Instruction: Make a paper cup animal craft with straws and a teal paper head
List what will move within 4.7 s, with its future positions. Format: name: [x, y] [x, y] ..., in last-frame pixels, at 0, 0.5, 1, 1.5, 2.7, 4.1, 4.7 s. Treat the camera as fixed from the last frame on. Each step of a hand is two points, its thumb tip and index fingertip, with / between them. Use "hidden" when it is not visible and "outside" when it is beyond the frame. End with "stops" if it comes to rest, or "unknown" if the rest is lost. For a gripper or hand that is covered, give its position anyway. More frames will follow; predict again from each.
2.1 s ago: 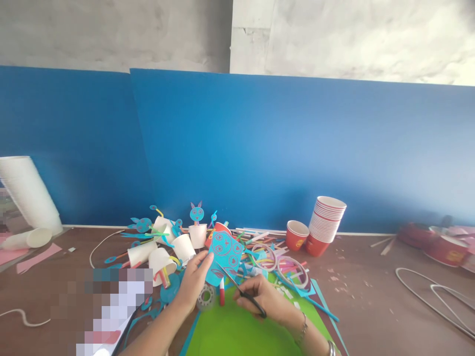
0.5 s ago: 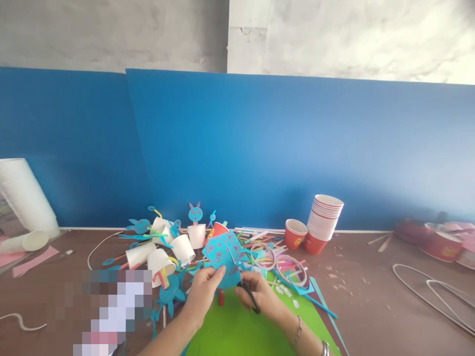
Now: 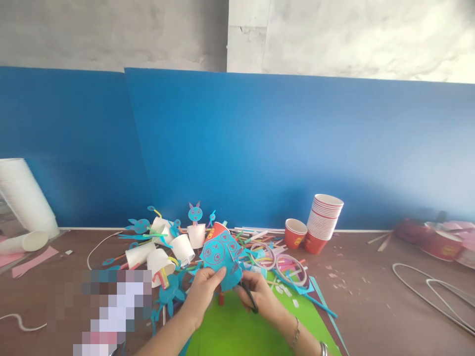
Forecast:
teal paper sheet with red drawings: [223, 259] [224, 262] [224, 265] [226, 269] [228, 277] [219, 332] [219, 332]
right hand: [228, 292]/[228, 295] [228, 292]/[230, 297] [232, 295]/[235, 300] [239, 297]/[232, 297] [242, 291]/[241, 296] [231, 300]/[230, 294] [230, 297]/[233, 299]

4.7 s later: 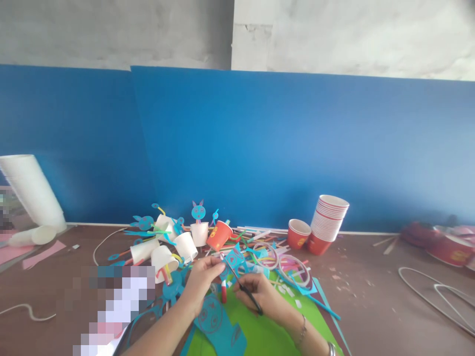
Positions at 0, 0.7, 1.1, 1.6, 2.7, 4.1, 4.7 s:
left hand: [227, 264]/[223, 267] [229, 263]/[224, 262] [231, 270]/[229, 270] [233, 270]/[230, 271] [234, 271]/[233, 273] [234, 268]/[235, 274] [233, 267]/[231, 272]

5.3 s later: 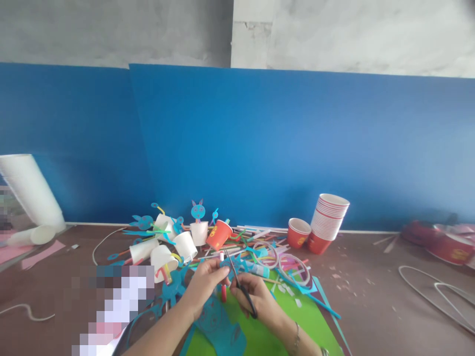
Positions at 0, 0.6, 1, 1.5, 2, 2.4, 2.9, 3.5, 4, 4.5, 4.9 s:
left hand: [233, 267]/[231, 274] [230, 267]/[228, 274] [231, 267]/[230, 273] [231, 267]/[229, 274] [230, 267]/[227, 275] [230, 265]/[224, 277] [231, 266]/[222, 278] [233, 267]/[230, 275] stops

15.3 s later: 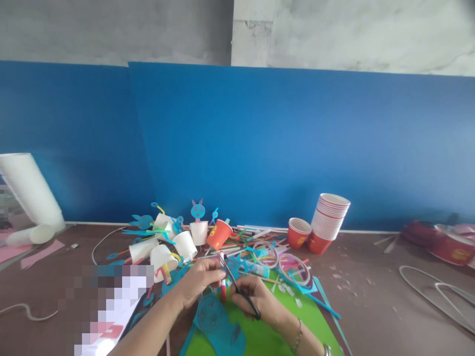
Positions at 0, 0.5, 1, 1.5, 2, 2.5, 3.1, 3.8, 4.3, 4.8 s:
left hand: [229, 274]/[224, 280] [228, 275]/[225, 280] [230, 270]/[227, 273] [232, 266]/[229, 271] [232, 268]/[229, 270] [233, 268]/[229, 273] [233, 269]/[229, 274] [231, 269]/[228, 271] stops
right hand: [227, 298]/[233, 303] [228, 299]/[236, 305] [230, 288]/[234, 291] [227, 293]/[231, 292] [227, 296]/[230, 296] [227, 296]/[232, 295] [228, 292]/[233, 299] [227, 295]/[235, 301] stops

